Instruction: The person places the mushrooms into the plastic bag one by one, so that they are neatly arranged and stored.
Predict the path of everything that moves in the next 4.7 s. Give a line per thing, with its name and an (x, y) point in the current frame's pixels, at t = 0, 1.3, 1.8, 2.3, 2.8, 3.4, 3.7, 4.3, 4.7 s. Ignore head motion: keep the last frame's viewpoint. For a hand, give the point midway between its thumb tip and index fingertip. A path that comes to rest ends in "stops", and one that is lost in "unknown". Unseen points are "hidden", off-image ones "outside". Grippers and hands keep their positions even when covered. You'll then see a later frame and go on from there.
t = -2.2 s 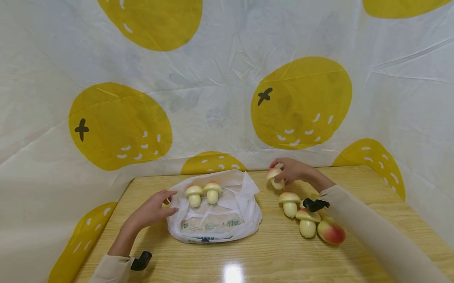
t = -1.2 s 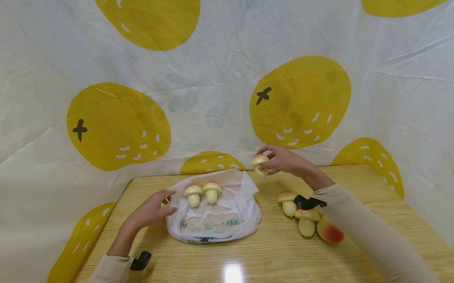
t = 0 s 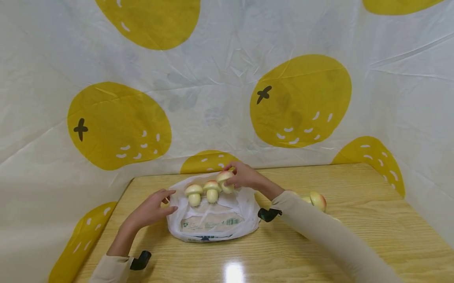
cream toy mushroom with red-tinted cap: (226, 181) (226, 188) stops
right hand: (228, 179) (231, 183) (230, 183) (217, 185) (217, 185) (220, 184) (231, 183) (246, 188) (264, 189)

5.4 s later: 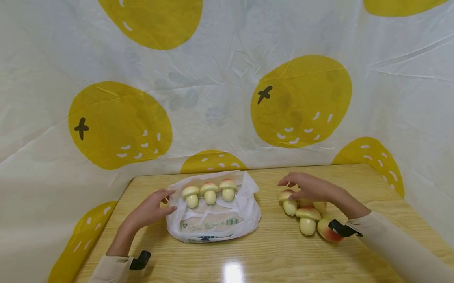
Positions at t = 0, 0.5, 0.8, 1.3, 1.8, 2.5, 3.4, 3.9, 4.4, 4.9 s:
cream toy mushroom with red-tinted cap: (289, 202) (287, 201) (287, 201) (285, 199) (281, 199) (275, 189) (237, 177) (227, 185) (238, 186) (241, 184)
right hand: (289, 194) (291, 197) (289, 197) (285, 197) (280, 199) (272, 189) (236, 174) (228, 184) (240, 182) (243, 180)

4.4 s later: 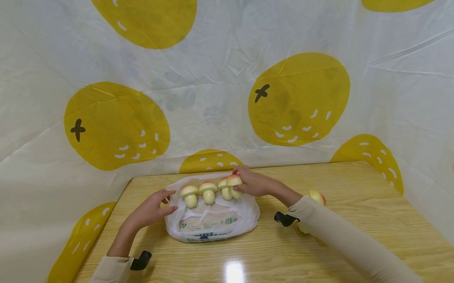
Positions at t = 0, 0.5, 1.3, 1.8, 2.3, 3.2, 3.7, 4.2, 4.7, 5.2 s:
right hand: (238, 182) (241, 179) (243, 182) (244, 188) (233, 184) (233, 178) (263, 174) (290, 183) (310, 193) (320, 199)

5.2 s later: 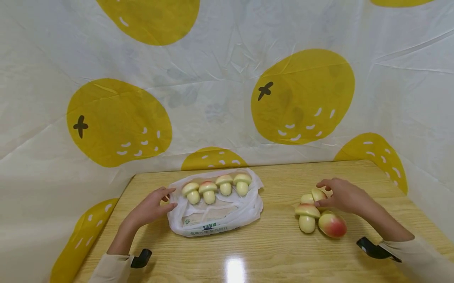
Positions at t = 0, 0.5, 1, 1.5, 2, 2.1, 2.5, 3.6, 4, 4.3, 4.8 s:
cream toy mushroom with red-tinted cap: (314, 197) (313, 195) (313, 193) (312, 194) (311, 193) (310, 191) (305, 184) (270, 175) (259, 174) (249, 177) (238, 180)
right hand: (322, 198) (319, 194) (316, 190) (314, 191) (312, 189) (312, 187) (306, 180) (273, 172) (261, 171) (252, 174) (240, 179)

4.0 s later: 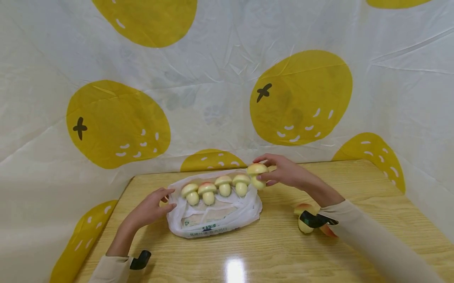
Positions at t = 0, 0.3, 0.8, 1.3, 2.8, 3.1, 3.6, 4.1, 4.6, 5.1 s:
cream toy mushroom with red-tinted cap: (258, 175) (247, 178) (237, 181) (223, 189) (198, 205) (195, 208) stops
right hand: (260, 172) (251, 175) (239, 179) (225, 187) (199, 203) (197, 206) (195, 206) (196, 206) (210, 199) (235, 198)

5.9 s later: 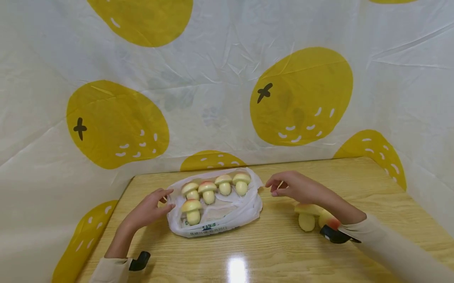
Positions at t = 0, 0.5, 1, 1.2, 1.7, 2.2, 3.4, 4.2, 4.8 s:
cream toy mushroom with red-tinted cap: (306, 216) (306, 216) (306, 216) (306, 217) (302, 214) (299, 213) (290, 201) (270, 190) (255, 188)
right hand: (273, 193) (295, 200) (309, 208) (310, 211) (306, 210) (301, 209) (290, 197) (272, 185) (258, 184)

